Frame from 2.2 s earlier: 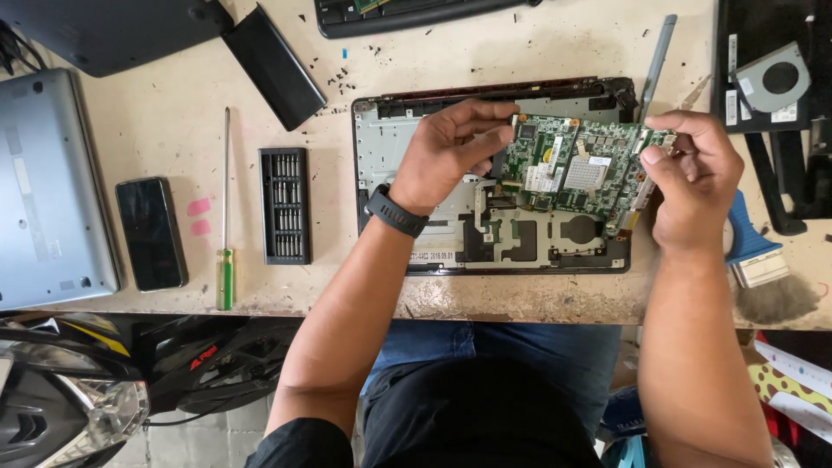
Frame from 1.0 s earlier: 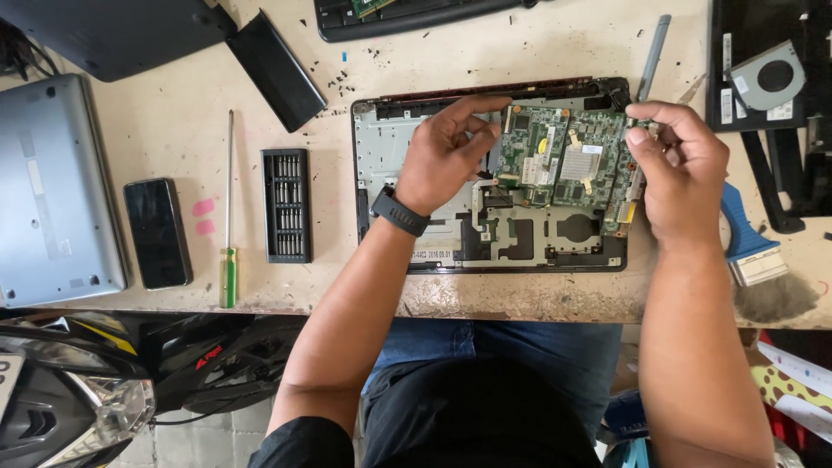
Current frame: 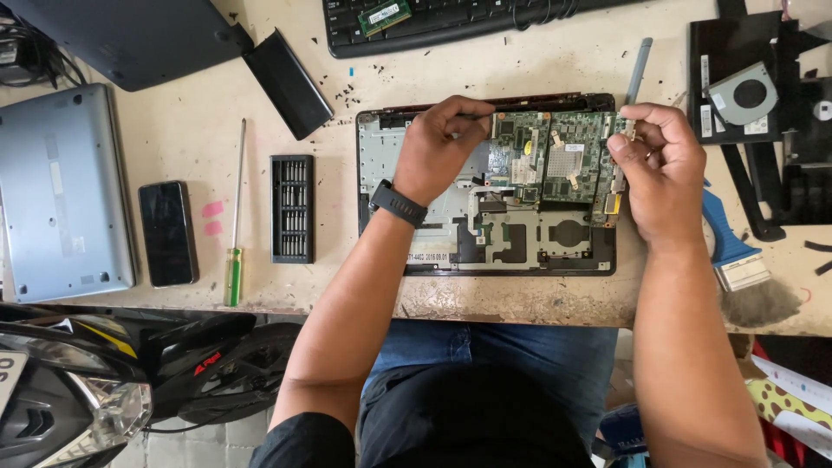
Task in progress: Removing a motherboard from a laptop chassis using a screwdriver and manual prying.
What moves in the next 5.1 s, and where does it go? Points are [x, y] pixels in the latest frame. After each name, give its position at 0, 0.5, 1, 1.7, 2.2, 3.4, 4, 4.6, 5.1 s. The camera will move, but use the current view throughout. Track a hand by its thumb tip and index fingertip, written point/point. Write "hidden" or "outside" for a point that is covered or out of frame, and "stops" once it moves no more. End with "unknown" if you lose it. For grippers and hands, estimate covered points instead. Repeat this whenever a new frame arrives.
green laptop motherboard: [556, 159] [556, 158] [555, 157] [556, 158] [558, 161] [568, 159] [565, 163] [530, 154] [483, 138]
left hand: [486, 125]/[494, 112] [488, 125]/[488, 124] [485, 125]/[490, 113] [484, 127]/[490, 119] [487, 129]/[488, 126] [485, 123]/[524, 113] [488, 132]/[521, 116] [473, 124]/[495, 108] [520, 164]/[504, 78]
right hand: [612, 138]/[625, 115] [612, 140]/[623, 117] [611, 139]/[620, 115] [614, 137]/[622, 115] [616, 137]/[624, 113] [630, 134]/[640, 108] [627, 139]/[639, 112] [567, 101]/[575, 68] [516, 100]/[519, 61]

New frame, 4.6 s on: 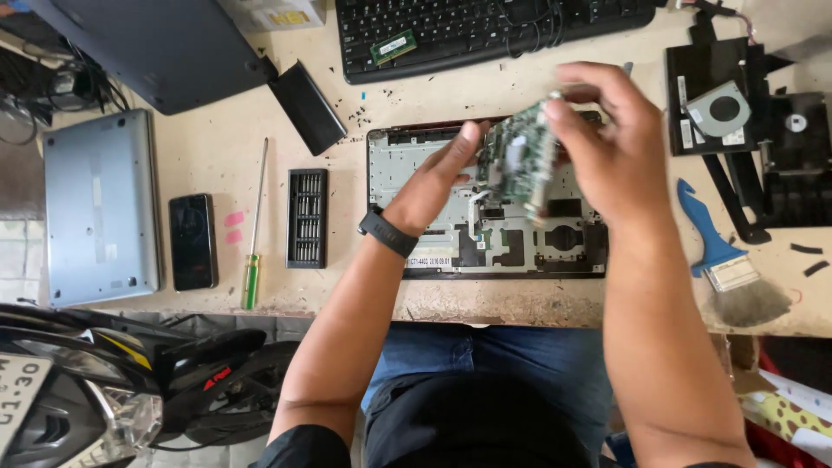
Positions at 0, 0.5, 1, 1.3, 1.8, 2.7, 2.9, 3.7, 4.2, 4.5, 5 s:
green laptop motherboard: [520, 159] [477, 143] [477, 150] [474, 149] [477, 150] [481, 153] [477, 151] [475, 147] [472, 146] [466, 148] [466, 153]
left hand: [467, 130]/[490, 122] [510, 164]/[494, 92] [488, 181]/[488, 85] [479, 192]/[488, 91] [474, 192]/[490, 86] [478, 198]/[504, 97] [472, 197]/[496, 95] [470, 194]/[485, 98] [463, 185]/[481, 89] [459, 182]/[469, 88] [457, 184]/[462, 96]
right hand: [548, 109]/[555, 82] [503, 109]/[505, 76] [489, 164]/[491, 137] [495, 163]/[488, 135] [499, 164]/[490, 133] [492, 157]/[491, 133] [498, 158]/[492, 135] [489, 161]/[492, 131] [498, 159]/[487, 137] stops

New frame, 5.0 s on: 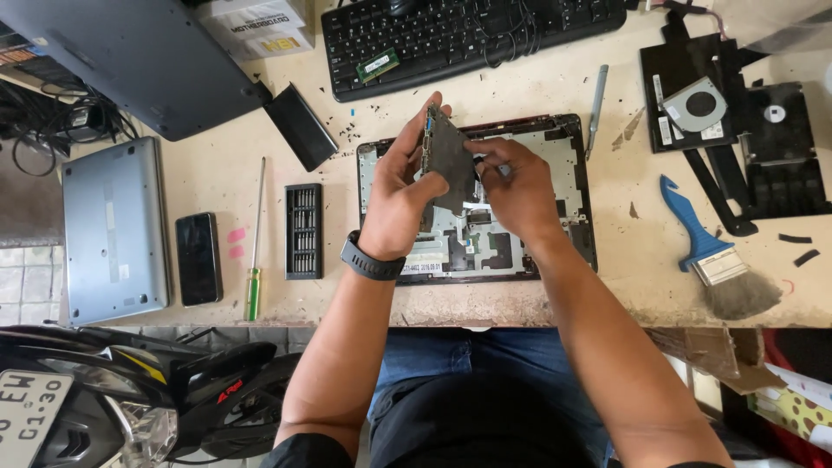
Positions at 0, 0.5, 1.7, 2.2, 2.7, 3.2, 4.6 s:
left hand: [438, 190]/[436, 106] [437, 190]/[435, 99] [447, 201]/[450, 107] [445, 199]/[445, 103] [437, 196]/[437, 106] [415, 222]/[411, 99] [463, 184]/[444, 129]

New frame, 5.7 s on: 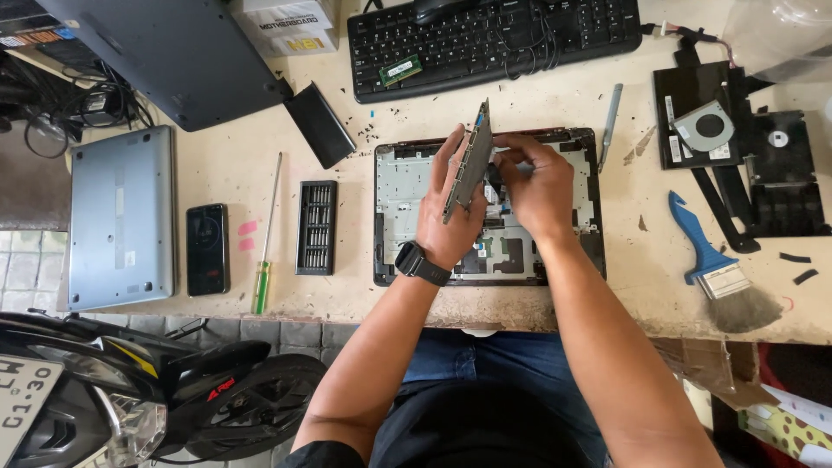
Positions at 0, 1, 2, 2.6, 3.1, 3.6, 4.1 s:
green laptop motherboard: [471, 162] [582, 197] [566, 186] [567, 185] [565, 183] [608, 170] [605, 172]
left hand: [475, 184]/[472, 134] [520, 221]/[561, 150] [497, 156]/[503, 154] [494, 162]/[497, 165] [492, 161]/[494, 167] [475, 153]/[497, 149] [463, 172]/[469, 136]
right hand: [496, 160]/[491, 145] [599, 195]/[602, 151] [617, 166]/[614, 142] [613, 165]/[609, 139] [612, 162]/[605, 131] [665, 158]/[663, 133] [665, 168]/[666, 142]

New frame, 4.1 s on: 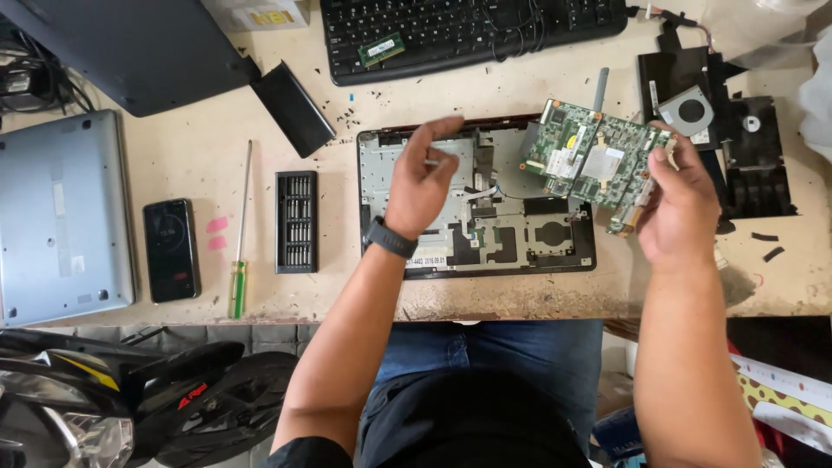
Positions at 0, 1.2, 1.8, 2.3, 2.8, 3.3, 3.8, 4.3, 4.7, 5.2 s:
green laptop motherboard: [595, 159] [477, 138] [465, 126] [469, 130] [461, 132] [470, 131] [415, 106] [364, 113] [342, 122] [367, 157]
left hand: [454, 161]/[459, 122] [448, 190]/[430, 165] [452, 176]/[437, 160] [456, 179]/[439, 175] [456, 177]/[438, 178] [461, 177]/[440, 180] [412, 153]/[384, 134] [361, 163]/[324, 138] [336, 182]/[307, 158] [332, 206]/[324, 188]
right hand: [656, 153]/[655, 127] [487, 200]/[507, 179] [490, 173]/[496, 152] [486, 173]/[493, 145] [480, 169]/[485, 152] [485, 162]/[485, 142] [519, 158]/[519, 136] [600, 253]/[591, 244] [600, 249]/[604, 225] [674, 269]/[694, 242]

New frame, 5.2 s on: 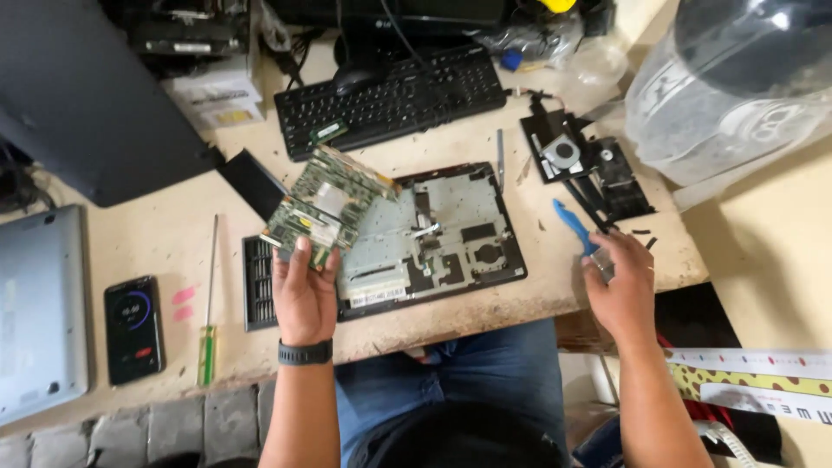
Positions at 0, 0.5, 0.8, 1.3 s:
green laptop motherboard: [326, 204] [384, 198] [398, 194] [416, 203]
blue-handled paintbrush: [594, 251] [592, 241] [587, 243] [561, 218]
left hand: [300, 248]/[291, 234] [346, 229]/[342, 226] [360, 219]/[352, 222] [370, 210]/[365, 216]
right hand: [586, 262]/[592, 236] [572, 246]/[588, 226] [574, 242]/[587, 232] [549, 200]/[544, 211]

